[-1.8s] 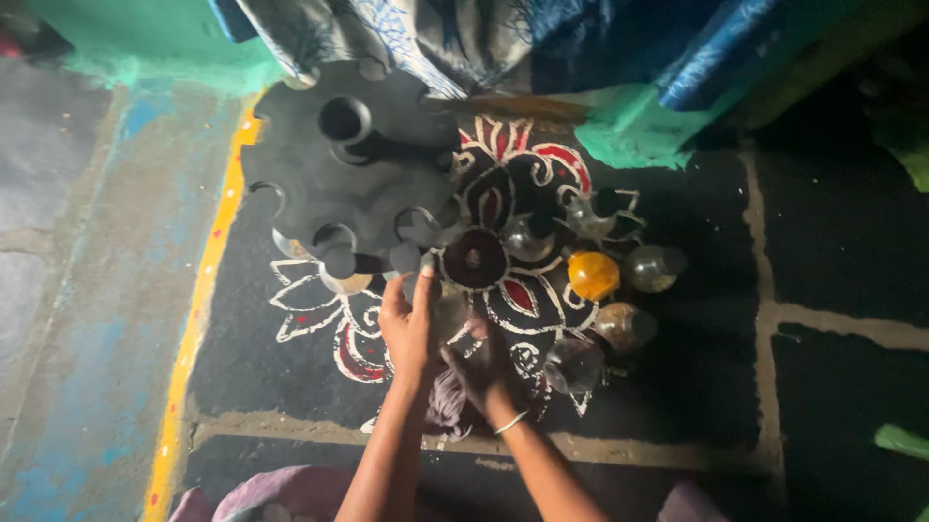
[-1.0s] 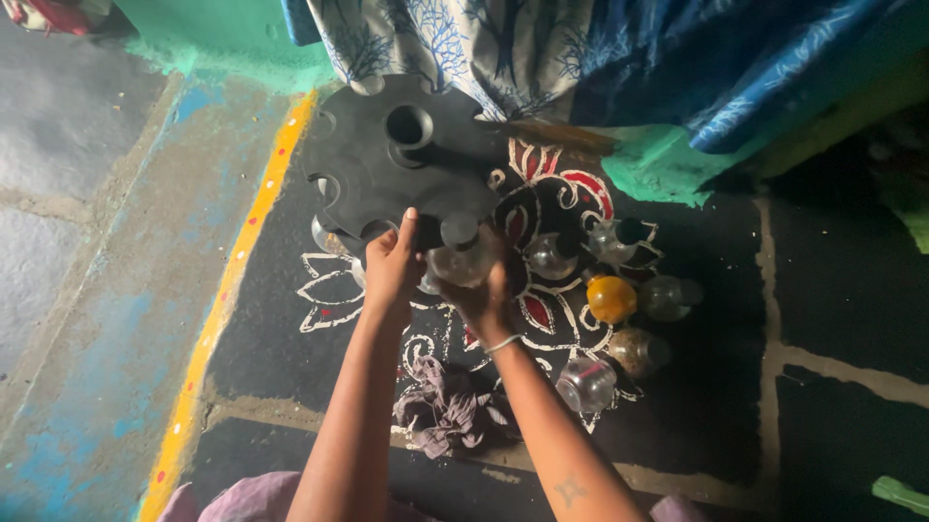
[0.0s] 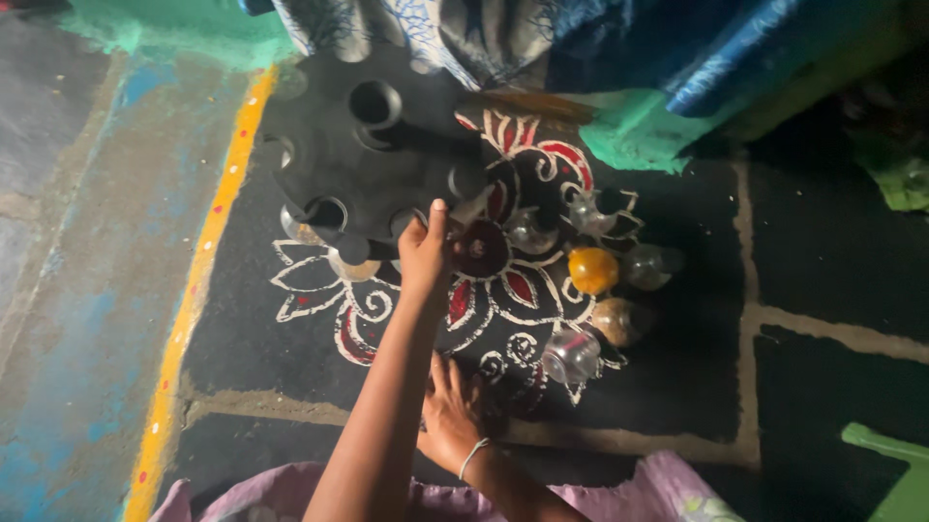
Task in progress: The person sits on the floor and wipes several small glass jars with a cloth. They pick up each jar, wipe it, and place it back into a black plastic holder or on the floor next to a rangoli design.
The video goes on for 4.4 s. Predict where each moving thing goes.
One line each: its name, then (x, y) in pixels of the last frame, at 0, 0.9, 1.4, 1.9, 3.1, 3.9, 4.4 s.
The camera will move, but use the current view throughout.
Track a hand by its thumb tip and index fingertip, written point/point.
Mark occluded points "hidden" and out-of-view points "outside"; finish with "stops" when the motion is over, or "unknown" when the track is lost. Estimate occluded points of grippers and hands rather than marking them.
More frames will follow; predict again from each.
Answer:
mauve wiping cloth: (472, 399) (496, 344) (508, 284) (509, 290) (487, 300) (493, 302) (480, 299)
small clear jar with black lid: (572, 357) (500, 259) (472, 283) (523, 340) (485, 316) (488, 317) (478, 317)
left hand: (438, 203)/(451, 229) (509, 301)/(483, 235) (466, 270)/(470, 261) (501, 314)/(509, 299) (462, 282)/(470, 290) (472, 284)/(482, 285) (480, 287)/(489, 297)
right hand: (404, 429)/(415, 369) (518, 326)/(511, 345) (459, 347)/(482, 302) (527, 270)/(524, 262) (495, 305)/(496, 272) (497, 322)/(516, 284) (471, 342)/(488, 309)

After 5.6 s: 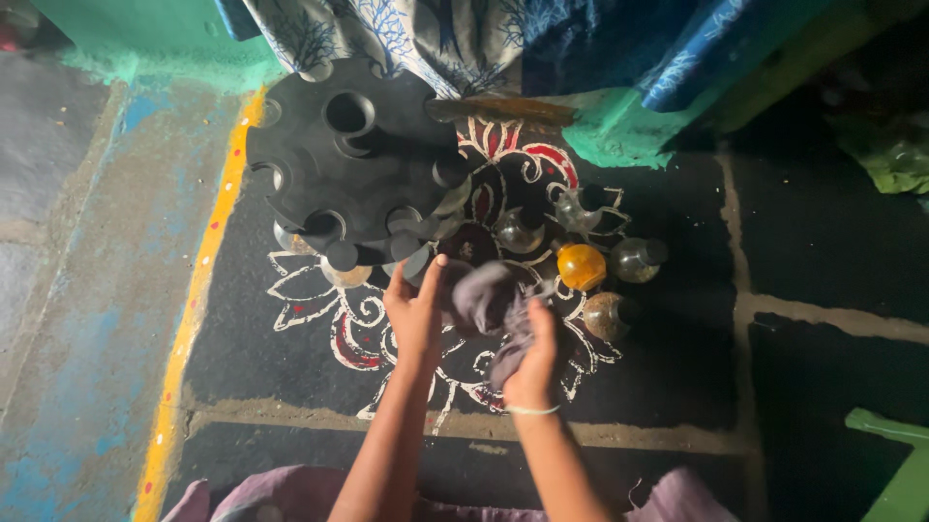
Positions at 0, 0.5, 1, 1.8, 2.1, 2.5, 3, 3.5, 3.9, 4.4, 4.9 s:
mauve wiping cloth: (496, 312) (460, 289) (449, 287) (508, 317) (525, 297) (446, 321) (510, 297) (471, 324) (464, 309) (468, 308) (486, 322)
small clear jar with black lid: (436, 283) (459, 307) (448, 312) (483, 330) (489, 337) (473, 344) (486, 339) (475, 348) (479, 337) stops
left hand: (440, 264)/(432, 259) (451, 283)/(466, 280) (427, 276)/(449, 284) (508, 331)/(473, 293) (501, 344)/(482, 306) (489, 341)/(470, 311) (507, 346)/(477, 308) (500, 346)/(481, 313) (498, 342)/(483, 313) stops
right hand: (534, 301)/(519, 299) (463, 330)/(476, 301) (433, 354)/(451, 313) (509, 315)/(491, 308) (523, 311)/(535, 304) (455, 313)/(468, 310) (518, 291)/(529, 269) (449, 338)/(451, 316) (466, 300)/(466, 300) (467, 313)/(473, 310) (483, 321)/(495, 324)

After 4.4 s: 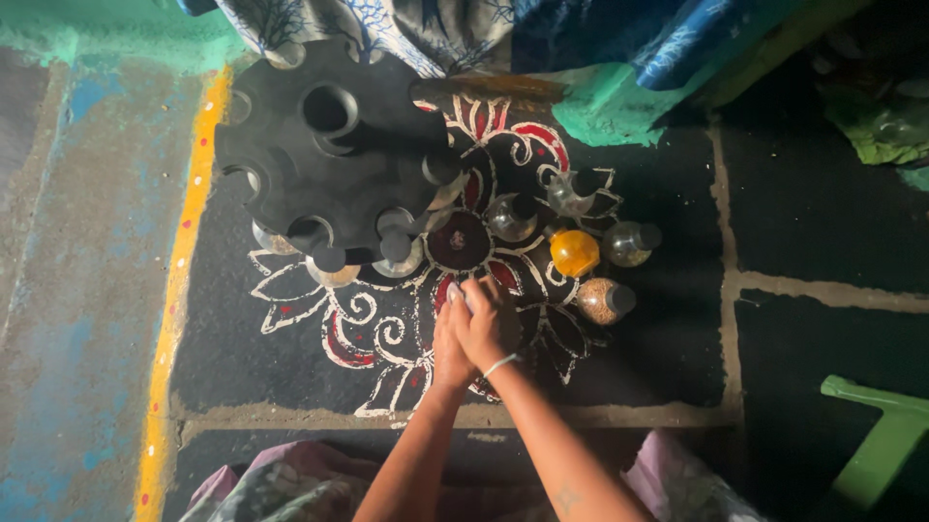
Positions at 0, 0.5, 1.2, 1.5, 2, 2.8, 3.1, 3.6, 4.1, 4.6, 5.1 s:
mauve wiping cloth: (456, 294) (475, 307) (473, 313) (479, 319) (478, 313) (477, 315) (477, 315) (501, 293) (460, 299) (460, 295) (476, 279)
small clear jar with black lid: (467, 328) (472, 325) (473, 330) (472, 333) (472, 332) (473, 332) (472, 332) (476, 326) (457, 315) (451, 314) (488, 327)
left hand: (491, 324)/(468, 296) (488, 320)/(470, 291) (483, 320)/(468, 294) (480, 321)/(468, 294) (480, 321)/(466, 294) (478, 319)/(466, 294) (477, 318)/(467, 293) (499, 334)/(468, 299) (438, 284)/(459, 284) (423, 278)/(442, 282) (463, 292)/(471, 293)
right hand: (455, 299)/(461, 296) (473, 306)/(485, 309) (468, 321)/(467, 316) (465, 336)/(464, 329) (468, 331)/(468, 324) (466, 334)/(465, 325) (462, 332)/(462, 320) (502, 277)/(499, 274) (456, 321)/(460, 294) (442, 334)/(450, 310) (500, 278)/(484, 276)

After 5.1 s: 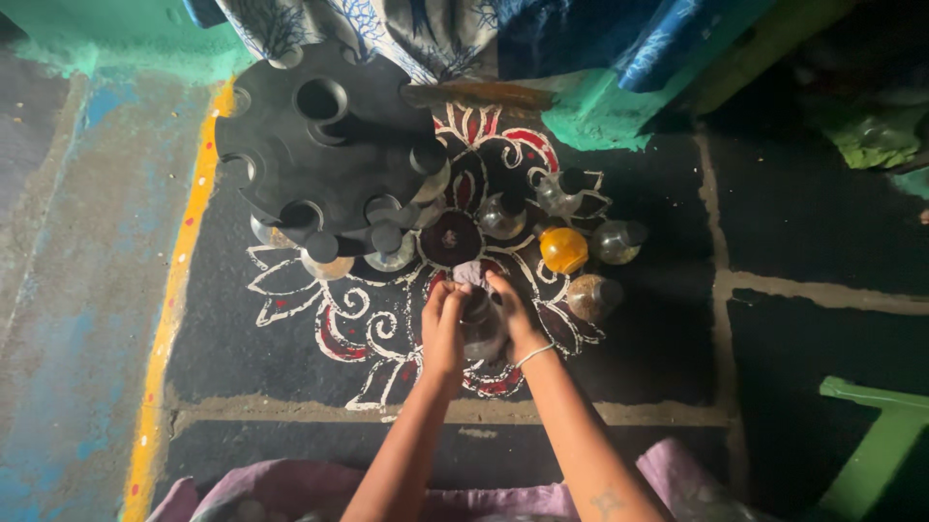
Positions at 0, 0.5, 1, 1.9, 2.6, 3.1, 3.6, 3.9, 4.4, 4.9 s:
mauve wiping cloth: (470, 277) (458, 310) (453, 295) (454, 295) (435, 306) (430, 310) (466, 372) (439, 369) stops
small clear jar with black lid: (480, 325) (453, 310) (430, 296) (443, 294) (419, 296) (413, 290) (464, 294) (446, 284) (462, 291) (469, 303)
left hand: (455, 288)/(464, 290) (435, 272)/(456, 281) (442, 296)/(418, 275) (413, 266)/(447, 274) (413, 269)/(432, 271) (413, 266)/(432, 276) (449, 256)/(446, 262) (467, 257)/(444, 257) (454, 324)/(438, 260) (444, 347)/(464, 293)
right hand: (494, 278)/(478, 276) (456, 294)/(456, 272) (414, 338)/(419, 307) (438, 328)/(444, 302) (432, 313)/(430, 281) (427, 309)/(431, 276) (487, 302)/(463, 304) (426, 305)/(462, 257) (454, 306)/(472, 260) (368, 395)/(375, 351)

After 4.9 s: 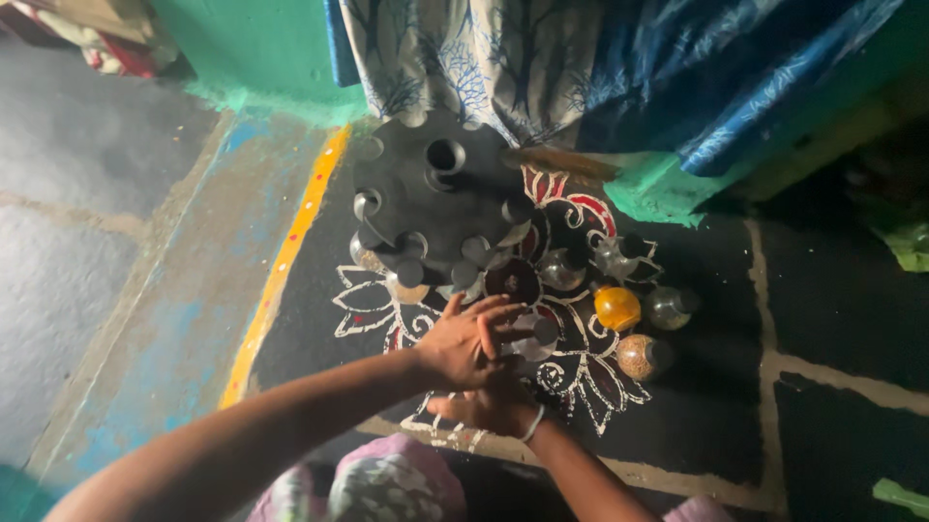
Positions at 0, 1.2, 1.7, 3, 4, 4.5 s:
black plastic jar holder: (440, 193) (428, 173) (427, 173) (433, 175) (438, 173) (444, 170)
small clear jar with black lid: (534, 335) (479, 254) (480, 250) (490, 237) stops
small jar with bluish label: (466, 278) hidden hidden (435, 274) (554, 330) (564, 331)
left hand: (507, 371)/(531, 326) (431, 223)/(450, 260) (439, 225)/(455, 258) (410, 262)/(406, 288) (409, 260)/(418, 275) (466, 329)/(464, 329)
right hand: (433, 402)/(443, 363) (443, 266)/(476, 234) (450, 267)/(496, 229) (434, 283)/(455, 251) (554, 334)/(579, 318) (642, 269)/(648, 233)

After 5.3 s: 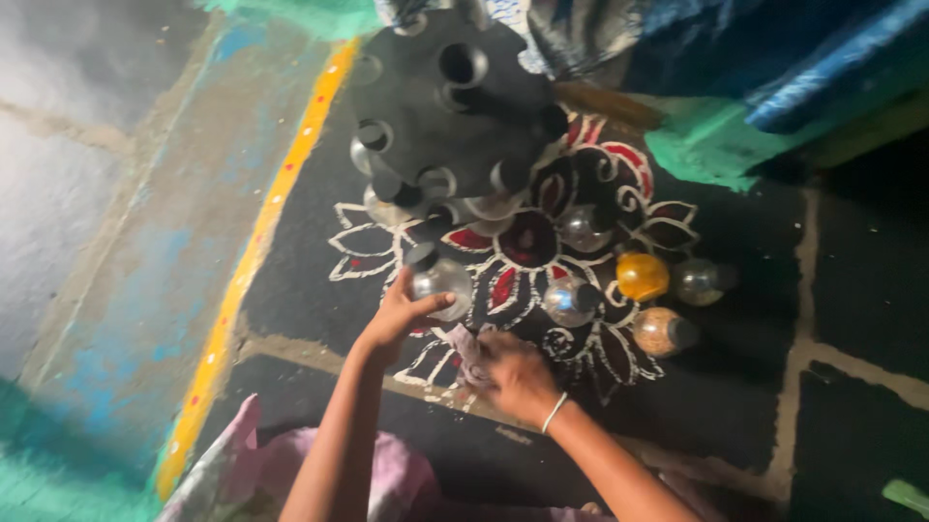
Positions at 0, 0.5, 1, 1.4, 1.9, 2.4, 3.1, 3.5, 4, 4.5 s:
mauve wiping cloth: (470, 360) (461, 279) (489, 305) (446, 286) (505, 289) (474, 262) (488, 333) (509, 271) (476, 270) (497, 271)
small clear jar with black lid: (438, 286) (440, 306) (502, 333) (450, 308) (494, 319) (485, 320) (498, 327) (510, 314) (510, 338) (479, 293)
left hand: (455, 301)/(438, 260) (418, 283)/(438, 282) (475, 297)/(492, 292) (420, 270)/(429, 281) (511, 305)/(481, 286) (487, 298)/(489, 295) (499, 298)/(504, 301) (481, 277)/(489, 287) (502, 286)/(515, 290) (466, 262)/(479, 272)
right hand: (480, 371)/(476, 343) (466, 281)/(458, 262) (499, 267)/(477, 273) (430, 337)/(447, 296) (525, 284)/(513, 287) (507, 271)/(490, 279) (514, 280)/(493, 288) (525, 294)/(525, 283) (524, 277)/(505, 269) (471, 318)/(491, 283)

